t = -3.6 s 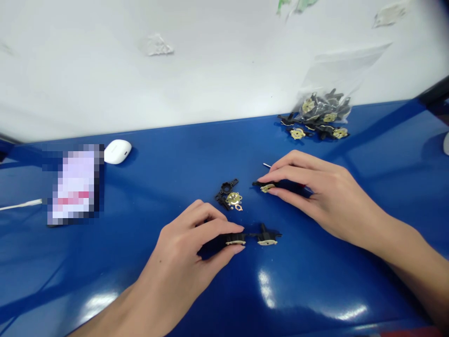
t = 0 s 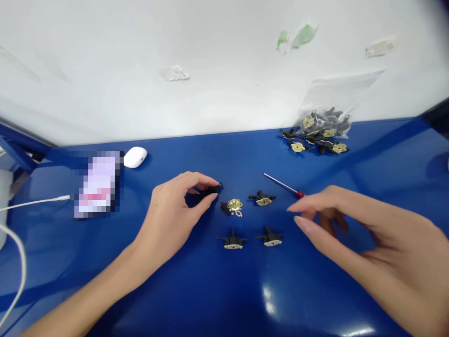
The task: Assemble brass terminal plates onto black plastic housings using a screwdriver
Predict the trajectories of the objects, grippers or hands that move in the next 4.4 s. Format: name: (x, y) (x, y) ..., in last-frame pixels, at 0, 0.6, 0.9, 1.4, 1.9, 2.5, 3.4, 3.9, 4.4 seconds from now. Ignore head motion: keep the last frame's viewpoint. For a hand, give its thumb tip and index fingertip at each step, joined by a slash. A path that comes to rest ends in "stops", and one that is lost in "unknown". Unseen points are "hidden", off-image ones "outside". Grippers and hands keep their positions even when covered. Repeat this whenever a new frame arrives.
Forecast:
black plastic housing with two tabs: (210, 191) (207, 204) (213, 200) stops
small black plastic plunger: (225, 208) (225, 208) (221, 209) (220, 209) (223, 217) (226, 217) (227, 217) (227, 222) (222, 219)
left hand: (213, 194)/(218, 188) (215, 206)/(220, 201) (224, 210)/(224, 203) (219, 212)/(219, 208) (222, 222)/(226, 216) (227, 225)/(233, 216) (229, 224)/(231, 216) (231, 232)/(231, 218) (227, 226)/(222, 212)

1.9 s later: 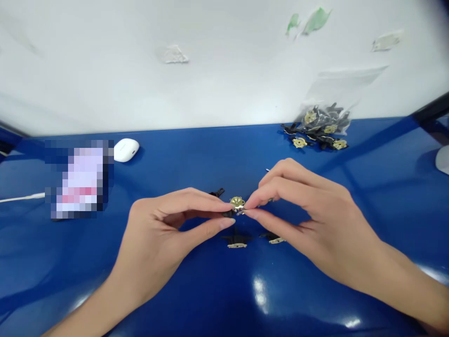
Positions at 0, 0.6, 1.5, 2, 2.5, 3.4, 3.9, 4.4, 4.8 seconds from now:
small black plastic plunger: (230, 214) (233, 215) (234, 215) (235, 220) (229, 216) (226, 212) (230, 218) (233, 221) (233, 224)
left hand: (230, 219)/(236, 212) (234, 222)/(243, 213) (237, 222)/(241, 212) (241, 230)/(242, 215) (236, 223)/(230, 209) (231, 217)/(225, 208) (236, 225)/(232, 211) (237, 228)/(235, 214) (239, 226)/(236, 213)
right hand: (253, 206)/(252, 214) (253, 204)/(253, 215) (255, 206)/(253, 217) (252, 211)/(252, 226) (253, 193)/(248, 197) (247, 196)/(240, 207) (238, 203)/(234, 211) (240, 203)/(234, 213) (237, 206)/(231, 214)

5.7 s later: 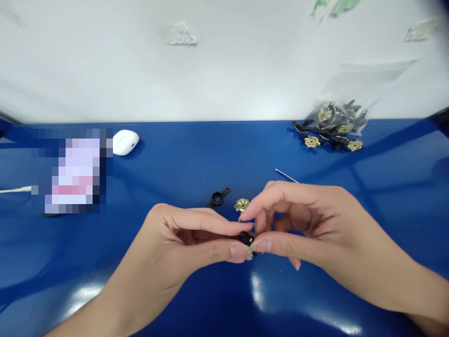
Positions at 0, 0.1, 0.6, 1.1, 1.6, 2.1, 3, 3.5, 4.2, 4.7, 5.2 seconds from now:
black plastic housing with two tabs: (218, 198) (218, 198) (218, 198) (218, 198) (218, 198) (218, 198) (219, 198) (250, 245) (257, 265) (255, 263) (252, 257)
small black plastic plunger: (246, 240) (246, 239) (246, 233) (247, 232) (252, 244) (257, 252) (271, 214) (277, 251) (270, 268) (263, 265) (255, 257)
left hand: (258, 249)/(255, 232) (257, 250)/(256, 233) (254, 236)/(249, 202) (248, 240)/(239, 179) (252, 243)/(243, 179) (260, 259)/(245, 176) (227, 204)/(222, 192) (254, 259)/(264, 244) (266, 260)/(273, 284) (263, 256)/(272, 230) (260, 245)/(269, 224)
right hand: (244, 244)/(242, 229) (245, 244)/(242, 231) (244, 243)/(233, 200) (245, 245)/(236, 228) (254, 248)/(238, 237) (261, 256)/(257, 250) (276, 218)/(268, 211) (278, 259)/(270, 240) (278, 273)/(264, 258) (276, 261)/(268, 266) (279, 243)/(266, 263)

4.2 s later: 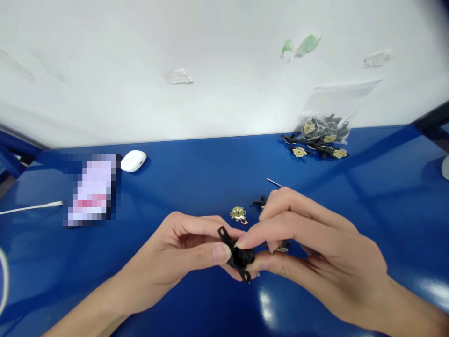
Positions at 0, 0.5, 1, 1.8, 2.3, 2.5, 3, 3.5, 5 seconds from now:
black plastic housing with two tabs: (234, 255) (234, 254) (234, 251) (228, 241) (238, 247) (237, 246) (238, 240) (232, 240) (218, 222)
small black plastic plunger: (244, 256) (240, 256) (237, 251) (231, 242) (239, 247) (239, 246) (238, 241) (235, 241) (221, 221)
left hand: (240, 250)/(248, 270) (239, 248)/(252, 230) (240, 241)/(248, 225) (232, 237)/(247, 216) (243, 242)/(252, 235) (242, 240)/(252, 227) (235, 242)/(248, 216) (239, 237)/(241, 205) (227, 215)/(227, 200)
right hand: (251, 261)/(241, 249) (250, 252)/(244, 256) (256, 240)/(246, 256) (256, 245)/(233, 222) (239, 245)/(236, 231) (240, 244)/(236, 229) (238, 234)/(235, 221) (247, 217)/(242, 208) (248, 219)/(251, 227)

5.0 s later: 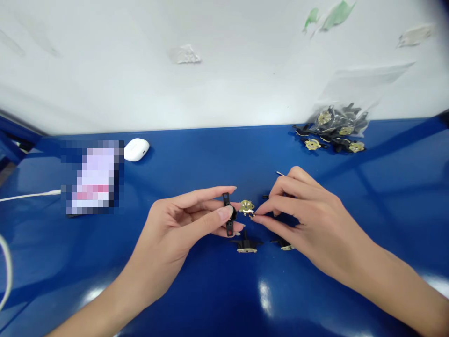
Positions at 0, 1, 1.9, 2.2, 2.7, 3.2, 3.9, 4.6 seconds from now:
black plastic housing with two tabs: (229, 214) (230, 214) (232, 216) (233, 216) (234, 217) (240, 220) (243, 228) (244, 235)
small black plastic plunger: (232, 213) (233, 214) (235, 216) (236, 217) (237, 218) (240, 221) hidden hidden
small copper contact ring: (251, 215) (252, 216) (255, 218) (261, 204) (257, 218) (250, 228) (242, 231) (243, 238)
left hand: (239, 207)/(238, 191) (238, 207)/(239, 189) (240, 210)/(240, 188) (240, 210)/(240, 188) (243, 214)/(242, 189) (256, 238)/(246, 190) (260, 241)/(258, 202) (260, 252)/(256, 201)
right hand: (258, 212)/(261, 220) (259, 211)/(261, 220) (263, 213)/(265, 222) (272, 205)/(274, 212) (260, 218)/(263, 225) (256, 220)/(255, 231) (251, 224)/(245, 236) (251, 228)/(248, 235)

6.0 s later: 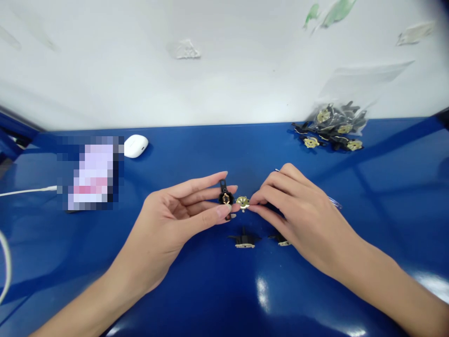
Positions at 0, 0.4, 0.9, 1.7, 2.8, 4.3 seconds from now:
black plastic housing with two tabs: (225, 198) (227, 199) (225, 197) (245, 217) (242, 219) (226, 205)
brass terminal plate: (243, 201) (245, 207) (248, 202) (248, 218) (243, 218) (226, 205)
left hand: (239, 207)/(229, 175) (238, 208)/(229, 175) (236, 206)/(227, 174) (255, 231)/(254, 193) (250, 223)/(247, 194) (235, 207)/(226, 184)
right hand: (254, 200)/(255, 210) (262, 196)/(259, 207) (259, 193)/(262, 203) (262, 209)/(266, 227) (257, 208)/(255, 219) (304, 177)/(314, 178)

